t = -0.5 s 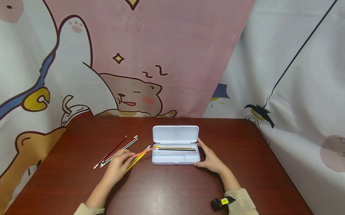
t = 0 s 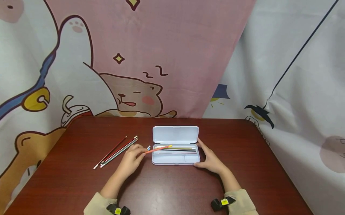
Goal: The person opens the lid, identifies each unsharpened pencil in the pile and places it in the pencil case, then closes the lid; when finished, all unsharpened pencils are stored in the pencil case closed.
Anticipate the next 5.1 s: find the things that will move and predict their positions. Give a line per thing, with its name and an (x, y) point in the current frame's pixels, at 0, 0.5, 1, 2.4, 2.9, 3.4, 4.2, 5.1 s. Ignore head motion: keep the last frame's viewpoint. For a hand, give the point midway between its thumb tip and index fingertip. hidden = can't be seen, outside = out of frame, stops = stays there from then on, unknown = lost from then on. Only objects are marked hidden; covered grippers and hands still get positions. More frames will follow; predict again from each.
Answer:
orange pencil with yellow eraser: (153, 150) (165, 149) (173, 150) (176, 152) stops
left hand: (150, 153) (162, 151) (171, 150) (172, 150) (159, 153) (143, 157) (135, 163) (133, 163)

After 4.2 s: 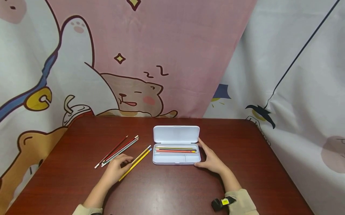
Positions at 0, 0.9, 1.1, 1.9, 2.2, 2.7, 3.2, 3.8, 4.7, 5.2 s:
yellow pencil with white eraser: (134, 162) (135, 159) (136, 158) (154, 154) (161, 151) (173, 150) (177, 148) (177, 150) (176, 153) (176, 153)
left hand: (135, 163) (134, 163) (135, 162) (152, 156) (159, 153) (172, 151) (178, 149) (179, 151) (170, 154) (155, 158)

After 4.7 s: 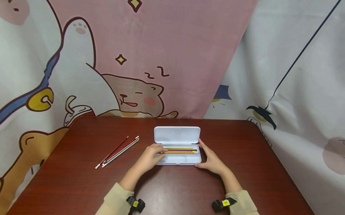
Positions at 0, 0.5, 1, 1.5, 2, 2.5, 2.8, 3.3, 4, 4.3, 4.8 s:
yellow pencil with blue eraser: (139, 165) (139, 165) (139, 165) (137, 167) (137, 166) (138, 164) (146, 159) (160, 154) (172, 150) (176, 149) (177, 150)
left hand: (170, 154) (156, 159) (143, 167) (142, 168) (141, 167) (142, 165) (148, 161) (162, 155) (176, 151) (180, 149) (183, 150)

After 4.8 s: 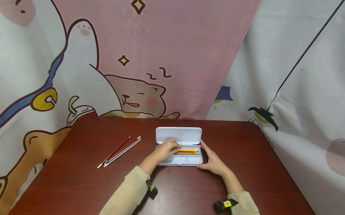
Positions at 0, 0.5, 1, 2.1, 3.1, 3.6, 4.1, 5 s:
white hinged pencil case: (179, 147) (179, 147) (179, 147) (179, 147) (179, 148) (180, 151) (179, 153) (179, 155)
left hand: (184, 150) (184, 151) (184, 150) (166, 127) (168, 136) (167, 143) (168, 152) unknown
right hand: (202, 153) (202, 153) (202, 153) (202, 153) (202, 153) (203, 152) (199, 153) (194, 169)

